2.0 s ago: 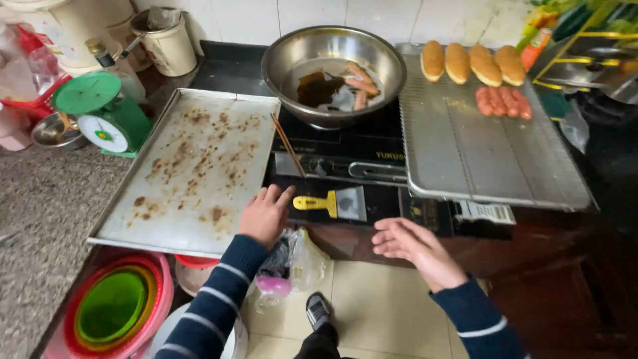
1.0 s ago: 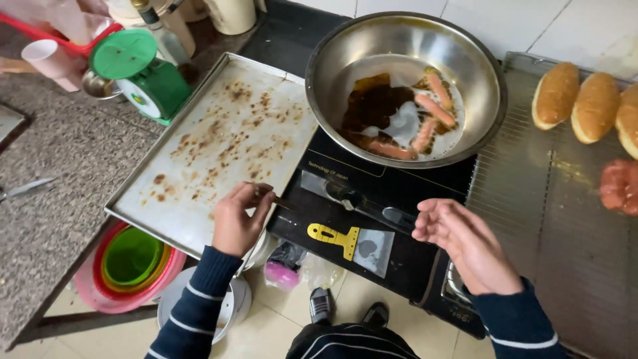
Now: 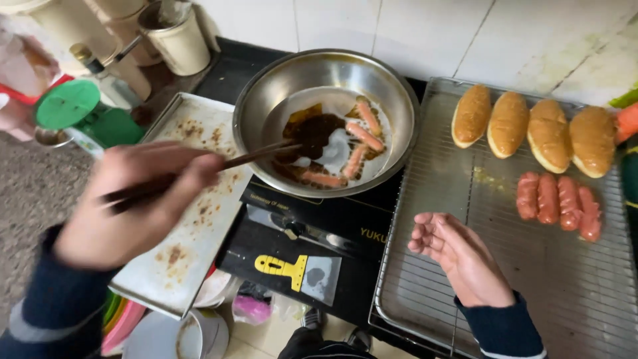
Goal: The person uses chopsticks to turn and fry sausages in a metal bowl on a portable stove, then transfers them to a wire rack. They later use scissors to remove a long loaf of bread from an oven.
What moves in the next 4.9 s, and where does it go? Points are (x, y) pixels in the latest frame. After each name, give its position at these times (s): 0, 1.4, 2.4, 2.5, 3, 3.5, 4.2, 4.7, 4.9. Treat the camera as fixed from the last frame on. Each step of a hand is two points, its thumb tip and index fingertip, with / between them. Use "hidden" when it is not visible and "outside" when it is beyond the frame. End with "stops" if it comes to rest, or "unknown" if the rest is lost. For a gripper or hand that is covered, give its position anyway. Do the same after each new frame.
dark wooden chopsticks: (204, 172) (322, 112) (318, 114) (319, 109) (312, 102) (296, 96) (299, 102) (295, 96) (306, 93)
scored pink sausage: (365, 137) (351, 136) (345, 129) (344, 129) (339, 127) (329, 129) (323, 124) stops
left hand: (214, 171)/(224, 168) (336, 109)/(324, 120) (332, 110)/(325, 120) (333, 103)/(327, 116) (322, 87)/(312, 109) (302, 85)/(304, 96) (309, 90)/(295, 110) (313, 89)/(297, 110) (326, 92)/(294, 107)
right hand: (439, 221)/(416, 222) (458, 218)/(437, 217) (462, 227)/(440, 224) (462, 227)/(439, 225) (462, 229)/(440, 227) (454, 227)/(431, 224) (456, 229)/(433, 227) stops

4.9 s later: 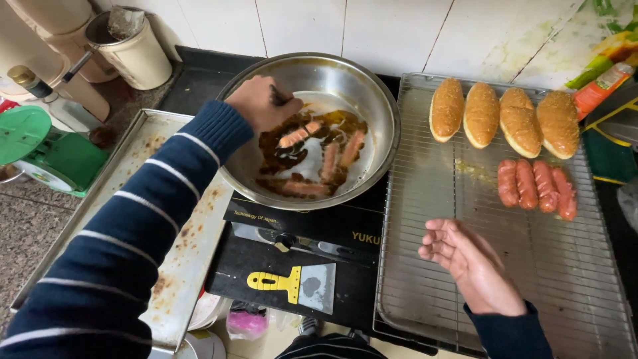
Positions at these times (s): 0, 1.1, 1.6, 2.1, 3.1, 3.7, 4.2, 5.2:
dark wooden chopsticks: (283, 103) (277, 101) (208, 107) (188, 139) (191, 138) (194, 140) (208, 142) (214, 151)
scored pink sausage: (299, 135) (291, 128) (266, 96) (237, 110) (236, 111) (236, 115) (246, 116) (238, 119)
left hand: (304, 100)/(272, 119) (284, 92)/(264, 113) (205, 91)/(217, 116) (180, 127)/(196, 133) (182, 130)/(197, 135) (186, 131)/(201, 140) (201, 134)/(213, 142) (213, 151)/(214, 155)
right hand: (451, 227)/(427, 227) (455, 233)/(432, 230) (444, 221)/(422, 221) (438, 217)/(417, 218) (440, 222)/(419, 222) (436, 219)/(416, 220) (438, 206)/(421, 208) (441, 210)/(423, 211)

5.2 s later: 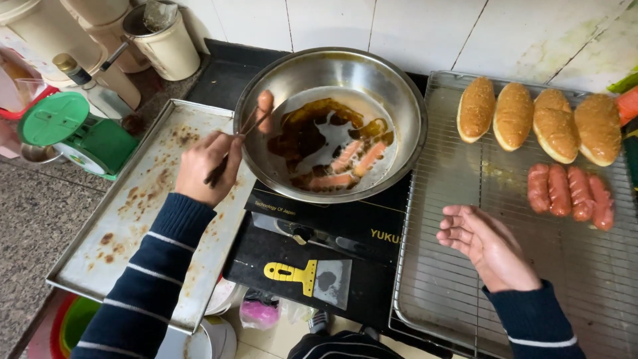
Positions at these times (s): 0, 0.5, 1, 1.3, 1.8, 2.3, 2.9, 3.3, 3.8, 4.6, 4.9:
dark wooden chopsticks: (239, 142) (240, 140) (237, 139) (233, 138) (230, 138) (252, 161) (492, 171) (485, 145) (495, 142) (345, 129) (349, 127)
scored pink sausage: (264, 112) (274, 107) (268, 109) (270, 106) (262, 104) (265, 121) (523, 175) (508, 176) (516, 176) stops
left hand: (239, 141)/(239, 146) (235, 138)/(242, 142) (232, 137)/(237, 144) (228, 132)/(235, 138) (224, 132)/(231, 137) (254, 159)/(250, 170) (500, 154)/(482, 173) (489, 127)/(493, 144) (511, 125)/(500, 141) (359, 116)/(344, 134) (364, 113)/(340, 134)
right hand: (464, 213)/(445, 214) (462, 213)/(443, 214) (457, 214)/(438, 214) (455, 216)/(436, 215) (449, 226)/(429, 223) (498, 238)/(474, 237) (558, 265)/(531, 259) (572, 275)/(541, 267) (567, 269)/(537, 262) (526, 248)/(499, 247) (529, 253)/(503, 249)

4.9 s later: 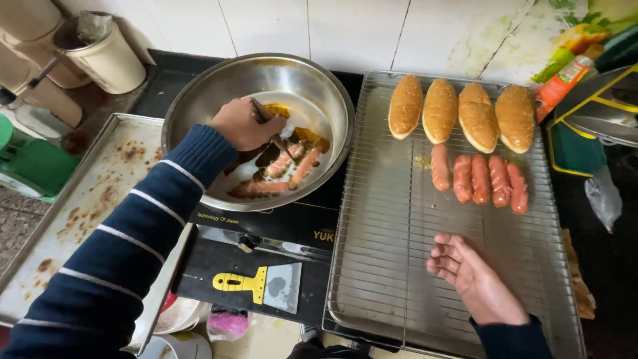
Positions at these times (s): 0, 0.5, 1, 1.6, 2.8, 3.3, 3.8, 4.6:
dark wooden chopsticks: (274, 132) (266, 131) (242, 139) (188, 147) (162, 158) (159, 160) (155, 165) (167, 167)
scored pink sausage: (284, 160) (286, 155) (276, 144) (244, 125) (207, 130) (199, 130) (193, 126) (202, 126)
left hand: (287, 117)/(266, 139) (270, 116)/(260, 142) (241, 125)/(245, 143) (182, 134)/(195, 147) (144, 149)/(163, 155) (140, 150)/(161, 157) (142, 157)/(160, 162) (157, 163)/(171, 169)
right hand: (457, 241)/(436, 240) (452, 240)/(430, 241) (444, 233)/(423, 234) (440, 229)/(420, 231) (436, 223)/(417, 226) (433, 219)/(415, 222) stops

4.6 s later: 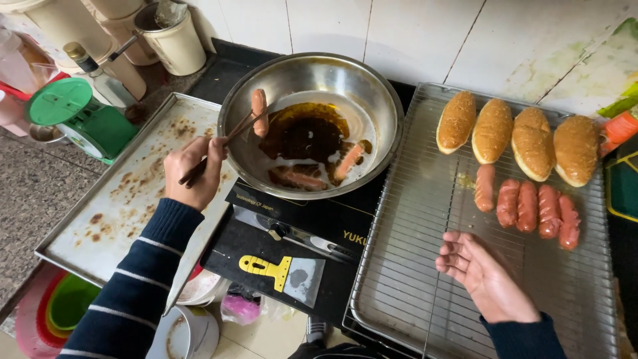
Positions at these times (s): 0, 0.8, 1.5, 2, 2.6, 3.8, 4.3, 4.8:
dark wooden chopsticks: (223, 145) (224, 147) (225, 150) (228, 143) (422, 148) (428, 140) (323, 115) (345, 130)
scored pink sausage: (259, 113) (254, 112) (250, 114) (260, 102) (460, 177) (465, 182) stops
left hand: (217, 139)/(226, 148) (220, 141)/(221, 158) (227, 146)/(225, 160) (222, 138)/(229, 145) (425, 125)/(425, 149) (437, 123)/(433, 149) (337, 103)/(326, 118) (356, 119)/(329, 133)
right hand: (466, 237)/(446, 238) (467, 239)/(447, 239) (468, 241)/(448, 240) (469, 242)/(448, 241) (503, 268)/(477, 260) (489, 261)/(466, 257) stops

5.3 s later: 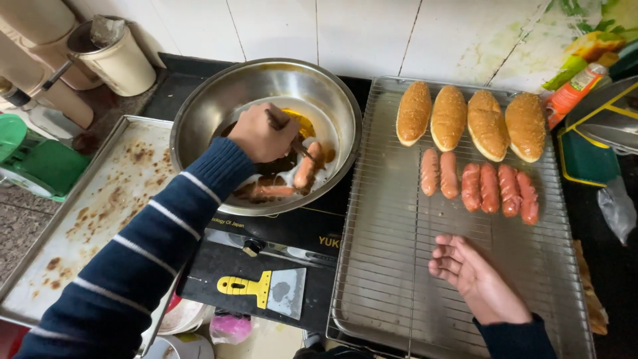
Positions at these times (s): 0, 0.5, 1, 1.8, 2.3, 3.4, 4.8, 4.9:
dark wooden chopsticks: (291, 137) (230, 151) (169, 173) (160, 183) (158, 185) (160, 189) (167, 179) (168, 184)
scored pink sausage: (308, 165) (278, 130) (209, 126) (197, 135) (194, 137) (196, 141) (205, 138) (191, 141)
left hand: (293, 123)/(276, 148) (232, 138)/(240, 153) (155, 167)/(173, 167) (146, 179)/(163, 175) (145, 181)/(163, 179) (146, 185)/(164, 179) (150, 176)/(169, 175) (157, 177)/(168, 185)
right hand: (459, 242)/(437, 241) (450, 238)/(429, 238) (443, 235)/(422, 236) stops

